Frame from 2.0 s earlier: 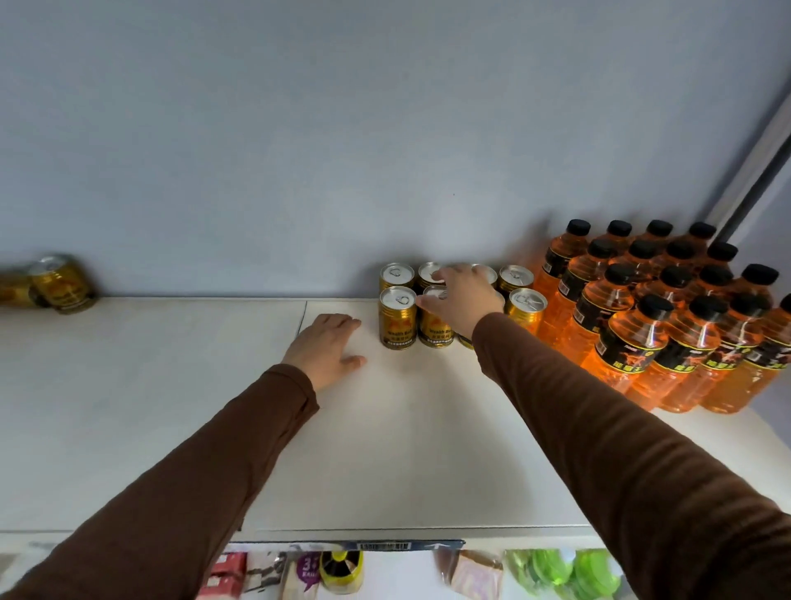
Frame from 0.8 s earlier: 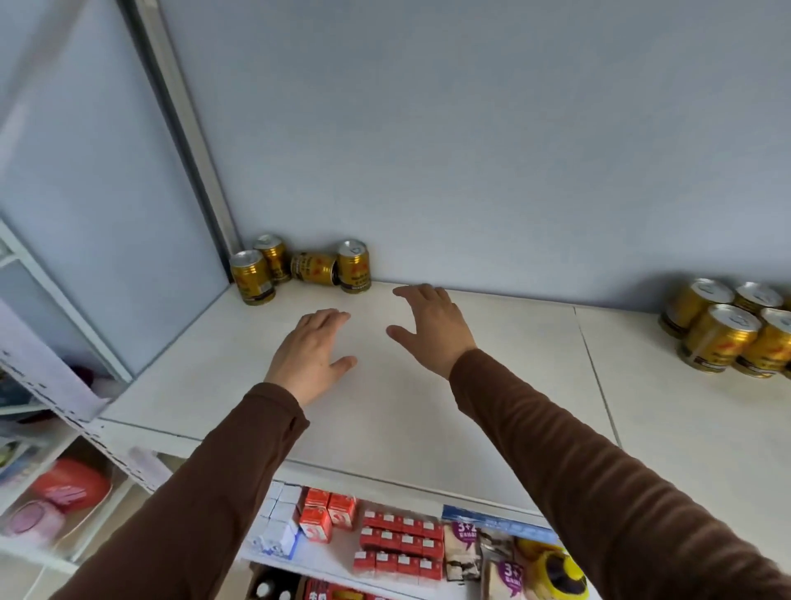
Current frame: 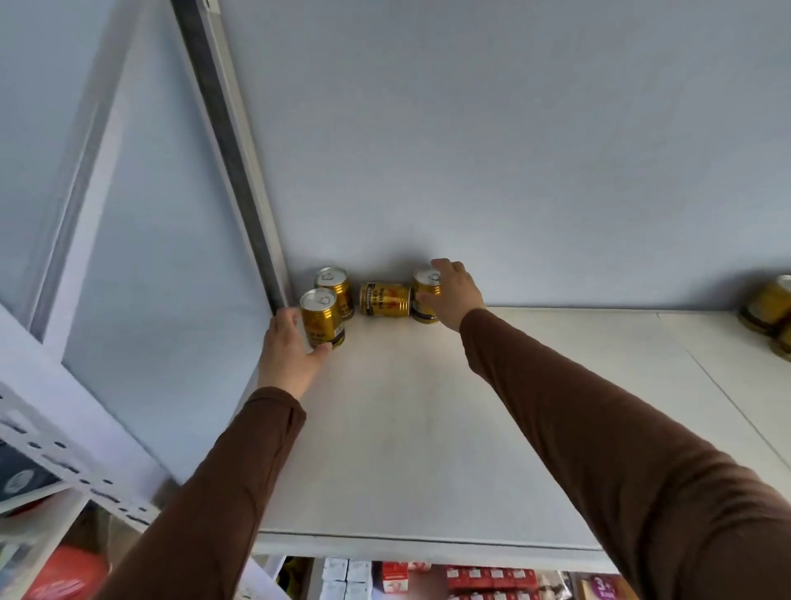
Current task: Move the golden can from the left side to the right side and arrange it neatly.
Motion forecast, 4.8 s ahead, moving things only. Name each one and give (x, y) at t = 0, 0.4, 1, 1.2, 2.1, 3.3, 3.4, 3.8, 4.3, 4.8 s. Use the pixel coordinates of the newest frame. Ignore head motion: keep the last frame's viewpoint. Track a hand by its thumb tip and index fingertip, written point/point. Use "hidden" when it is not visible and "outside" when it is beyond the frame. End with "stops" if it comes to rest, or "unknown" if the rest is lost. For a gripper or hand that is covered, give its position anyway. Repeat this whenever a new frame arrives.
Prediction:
golden drink can: (321, 318) (324, 318) (337, 325) (374, 319) (777, 401) outside outside outside outside outside
golden drink can: (426, 296) (427, 299) (432, 304) (450, 301) outside outside outside outside outside outside
left hand: (329, 345)/(302, 318) (344, 340)/(311, 307) (359, 342)/(333, 314) (394, 340)/(368, 305) outside/(766, 394) outside outside outside outside outside
right hand: (421, 294)/(434, 264) (423, 284)/(436, 262) (421, 297)/(440, 276) (439, 293)/(458, 276) outside outside outside outside outside outside

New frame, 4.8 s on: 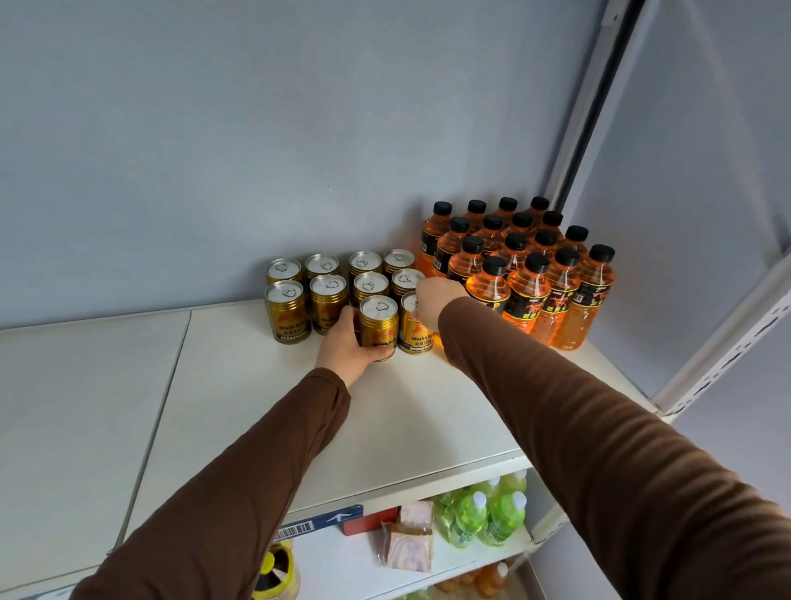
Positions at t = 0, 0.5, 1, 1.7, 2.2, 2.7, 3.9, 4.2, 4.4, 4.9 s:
golden drink can: outside outside outside outside outside outside outside outside (44, 425) (210, 392)
golden drink can: outside outside outside outside outside outside outside (4, 417) (123, 434) (277, 383)
left hand: (394, 349)/(368, 319) (347, 367)/(340, 325) (153, 420)/(145, 363) outside outside outside outside outside (48, 468)/(42, 411) (216, 425)/(208, 377)
right hand: (423, 310)/(426, 301) (421, 300)/(418, 293) (228, 381)/(230, 339) outside outside outside outside outside/(37, 366) (97, 444)/(150, 382) (256, 388)/(289, 341)

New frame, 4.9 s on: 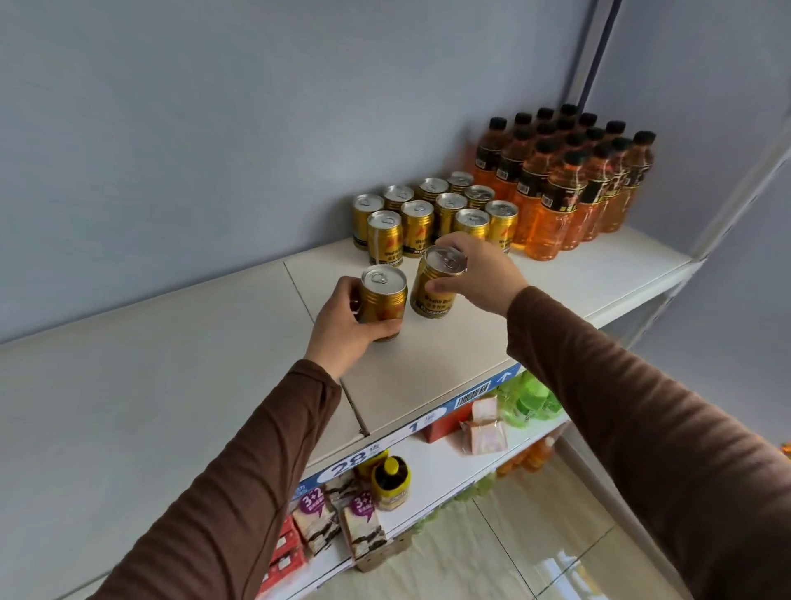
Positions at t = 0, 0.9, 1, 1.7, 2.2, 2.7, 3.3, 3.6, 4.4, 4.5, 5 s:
golden drink can: (471, 231) (471, 231) (471, 231) (471, 231) (471, 231) (471, 231) (474, 238) (477, 237) (494, 225) stops
golden drink can: (499, 225) (499, 225) (499, 225) (499, 225) (499, 225) (499, 225) (500, 229) (503, 228) (515, 220) stops
golden drink can: (382, 301) (404, 259) (402, 257) (411, 256) stops
golden drink can: (438, 281) (440, 246) stops
left hand: (401, 323)/(371, 292) (423, 272)/(389, 252) (422, 271)/(389, 250) (420, 241)/(400, 227) (417, 245)/(402, 227) (477, 216)/(463, 195) (484, 228)/(475, 209) (484, 226)/(476, 208) (576, 159)/(570, 135) (580, 157)/(574, 133) (582, 159)/(575, 149)
right hand: (426, 286)/(436, 246) (433, 249)/(433, 217) (432, 250)/(436, 216) (432, 232)/(438, 213) (438, 233)/(435, 215) (497, 193)/(486, 184) (493, 218)/(500, 205) (493, 217)/(502, 206) (621, 131)/(607, 123) (624, 145)/(611, 132) (616, 152)/(601, 139)

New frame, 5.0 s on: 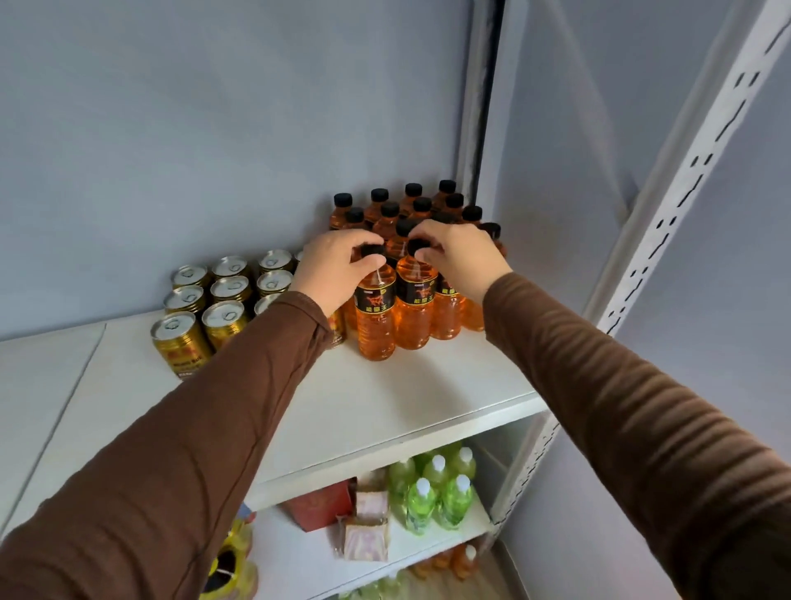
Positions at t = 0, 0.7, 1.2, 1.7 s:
left hand: (380, 255)/(381, 242) (436, 236)/(432, 204) (459, 237)/(458, 222) (460, 238)/(457, 222)
right hand: (422, 251)/(413, 233) (497, 205)/(481, 193) (489, 234)/(484, 220) (489, 236)/(482, 220)

